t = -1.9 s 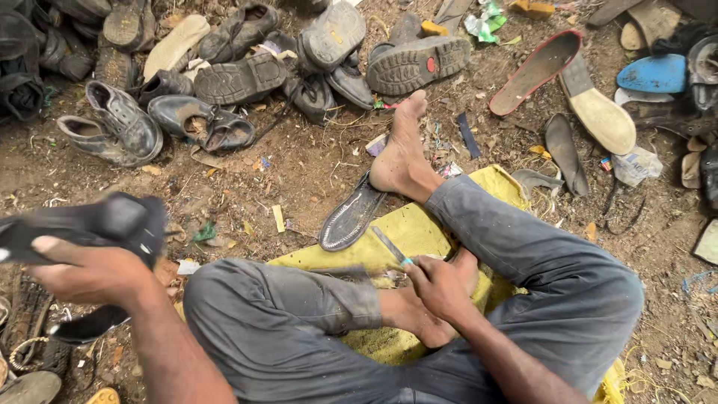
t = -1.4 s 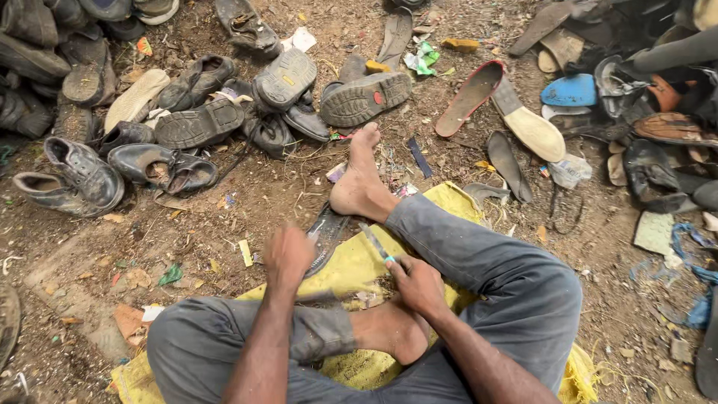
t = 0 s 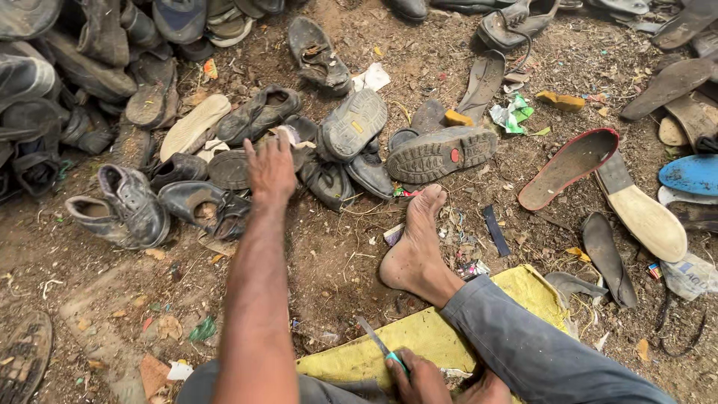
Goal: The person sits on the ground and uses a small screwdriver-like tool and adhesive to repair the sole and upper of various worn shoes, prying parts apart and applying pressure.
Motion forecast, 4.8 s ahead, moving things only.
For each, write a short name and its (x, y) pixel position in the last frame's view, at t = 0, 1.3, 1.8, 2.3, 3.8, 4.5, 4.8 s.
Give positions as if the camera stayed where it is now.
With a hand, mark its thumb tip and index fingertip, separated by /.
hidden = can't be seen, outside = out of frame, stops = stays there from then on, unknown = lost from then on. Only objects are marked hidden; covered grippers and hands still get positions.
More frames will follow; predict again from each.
knife with teal handle: (385, 349) (407, 396) (373, 355) (369, 355) outside (433, 401) (427, 388)
black shoe with dusty treaded sole: (249, 168) (347, 357) (352, 362) (361, 341) (414, 379) (453, 372) (447, 372)
left hand: (283, 157)/(282, 115) (349, 340)/(346, 331) (343, 329)/(343, 334) (339, 328)/(339, 333) (413, 353)/(408, 344) (434, 349)/(434, 344) (427, 347)/(429, 344)
right hand: (389, 361)/(390, 355) outside (379, 370)/(387, 366) (374, 378)/(382, 383) outside outside (412, 394)/(407, 395)

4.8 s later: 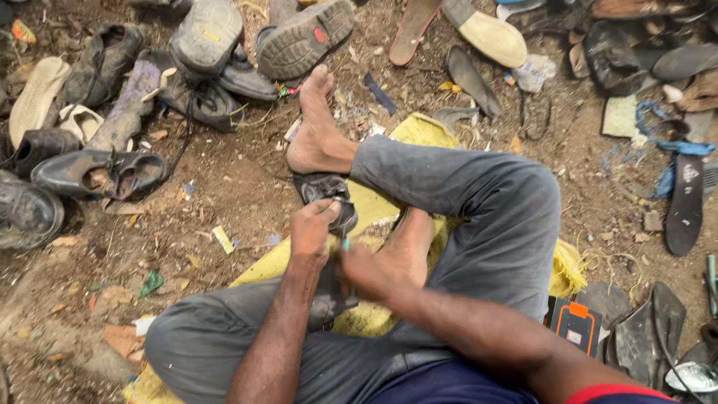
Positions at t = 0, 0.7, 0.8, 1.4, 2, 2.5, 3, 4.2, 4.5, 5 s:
knife with teal handle: (346, 239) (349, 260) (353, 263) (339, 216) (329, 240) (341, 225) (314, 216) (329, 275) (338, 245) (344, 220)
black shoe with dusty treaded sole: (328, 200) (329, 207) (331, 210) (293, 220) (293, 205) (291, 204) (295, 193) (291, 212) (294, 201) (296, 192)
left hand: (336, 210)/(338, 207) (331, 238)/(334, 214) (338, 231)/(340, 220) (331, 199)/(327, 198) (304, 190)/(304, 195) (305, 180)/(299, 189) (298, 198)/(298, 195) (283, 190)/(290, 193) (312, 222)/(289, 199) (310, 192)/(294, 199)
right hand: (334, 249)/(332, 252) (338, 266)/(342, 280) (347, 270)/(351, 284) (339, 220)/(345, 236) (328, 245)/(335, 263) (337, 231)/(337, 242) (311, 215)/(319, 222) (322, 280)/(328, 292) (338, 259)/(338, 276) (351, 223)/(345, 219)

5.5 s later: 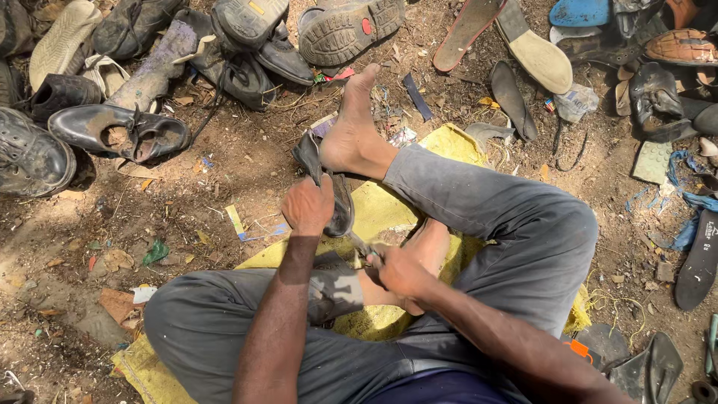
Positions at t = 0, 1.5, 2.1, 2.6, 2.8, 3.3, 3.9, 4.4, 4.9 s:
knife with teal handle: (368, 251) (325, 182) (314, 180) (328, 234) (343, 242) (340, 239) (368, 200) (333, 212) (319, 205)
black shoe with dusty treaded sole: (326, 189) (291, 199) (285, 200) (281, 217) (283, 226) (235, 113) hidden hidden hidden
long gray-purple sole piece: (157, 64) (157, 64) (157, 64) (157, 64) (157, 64) (157, 64) (157, 64) (157, 64) (126, 53)
left hand: (326, 177)/(316, 194) (306, 180)/(292, 175) (293, 180)/(296, 188) (271, 181)/(265, 186) (266, 193)/(258, 195) (265, 145)/(245, 146) (307, 195)/(300, 208) outside (150, 86)/(113, 49)
right hand: (372, 259)/(375, 268) (322, 184)/(330, 186) (314, 183)/(323, 186) (341, 250)/(339, 242) (359, 258)/(361, 252) (348, 253)/(350, 249) (373, 211)/(375, 205) (338, 220)/(340, 213) (328, 217)/(330, 210)

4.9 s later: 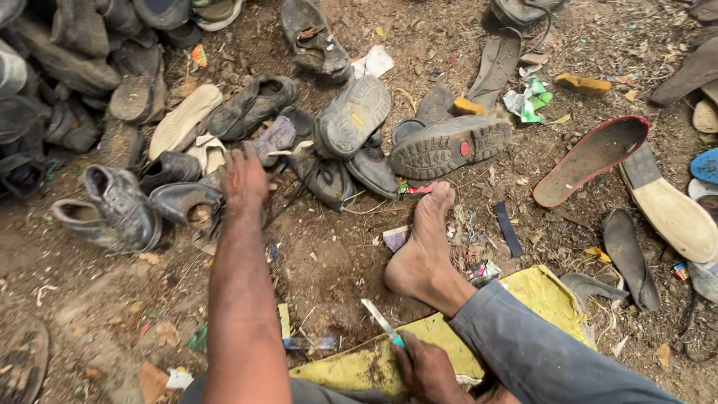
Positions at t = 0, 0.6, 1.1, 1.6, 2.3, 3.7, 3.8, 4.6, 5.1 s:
knife with teal handle: (389, 331) (414, 314) (476, 370) outside (512, 190) (398, 328) (390, 314) (589, 343) (456, 378)
long gray-purple sole piece: (256, 155) (262, 294) outside outside (568, 293) hidden hidden hidden hidden
small black strap shoe: (372, 171) (372, 171) (372, 171) (372, 171) (372, 171) (385, 289) (382, 290) (376, 307) (372, 310)
left hand: (264, 175)/(245, 141) (247, 283)/(244, 269) (396, 334)/(403, 348) outside/(426, 391) (317, 291)/(319, 284) (372, 319)/(355, 289) (374, 322)/(354, 287) (363, 306)/(383, 281) (363, 330)/(337, 315)
right hand: (396, 349)/(399, 341) (410, 332)/(413, 336) outside/(458, 379) outside (455, 328)/(452, 282) (396, 329)/(397, 316) (391, 322)/(390, 303) (554, 341)/(549, 339) outside/(461, 389)

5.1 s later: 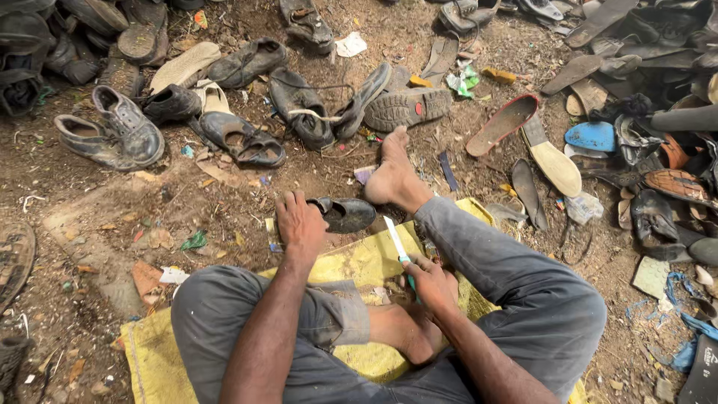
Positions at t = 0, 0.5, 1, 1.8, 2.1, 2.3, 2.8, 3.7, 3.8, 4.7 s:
knife with teal handle: (401, 251) (371, 248) (362, 246) (346, 256) (339, 250) (344, 265) (330, 260) (372, 278) (374, 272) (396, 272)
small black strap shoe: (333, 215) (327, 215) (334, 211) (338, 214) (337, 214) (338, 221) (340, 222) (371, 229) (375, 228) (400, 223)
left hand: (327, 227)/(305, 217) (335, 227)/(327, 221) (333, 232)/(327, 226) (336, 231)/(324, 222) (334, 229)/(318, 209) (335, 235)/(323, 232) (332, 231)/(328, 231) (378, 256)/(368, 255) (381, 253)/(372, 254) (391, 213)/(394, 216)
right hand: (409, 267)/(405, 261) (377, 261)/(379, 250) (367, 262)/(366, 248) (349, 267)/(346, 268) (339, 263)/(339, 263) (345, 274)/(345, 267) (329, 275)/(329, 283) (368, 282)/(369, 289) (371, 276)/(374, 281) (389, 281)/(384, 286)

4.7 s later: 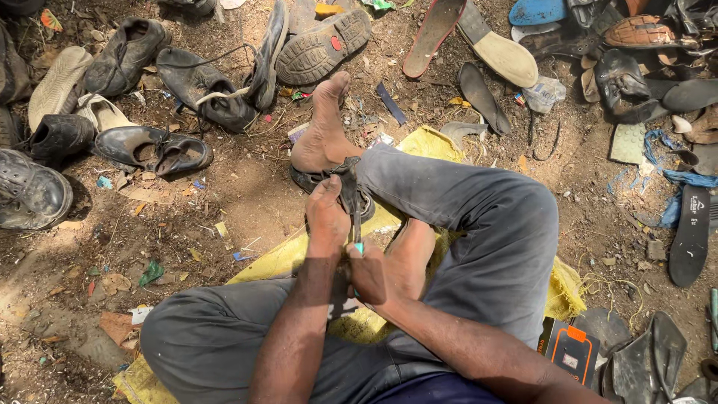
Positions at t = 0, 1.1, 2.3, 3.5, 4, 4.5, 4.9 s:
knife with teal handle: (358, 238) (351, 221) (341, 232) (338, 266) (339, 247) (339, 206) (350, 236)
small black strap shoe: (340, 191) (339, 185) (304, 224) (296, 226) (309, 214) (312, 202) (310, 207)
left hand: (332, 180)/(337, 181) (330, 169)/(339, 168) (319, 198)/(315, 196) (275, 201)/(277, 195) (318, 242)/(309, 238) (325, 219)/(320, 216) (326, 224)/(322, 223)
right hand: (352, 250)/(349, 256) (338, 226)/(334, 236) (342, 245)/(342, 255) (349, 279)/(359, 288) (338, 247)/(345, 260) (334, 206)/(342, 206) (351, 241)/(355, 245)

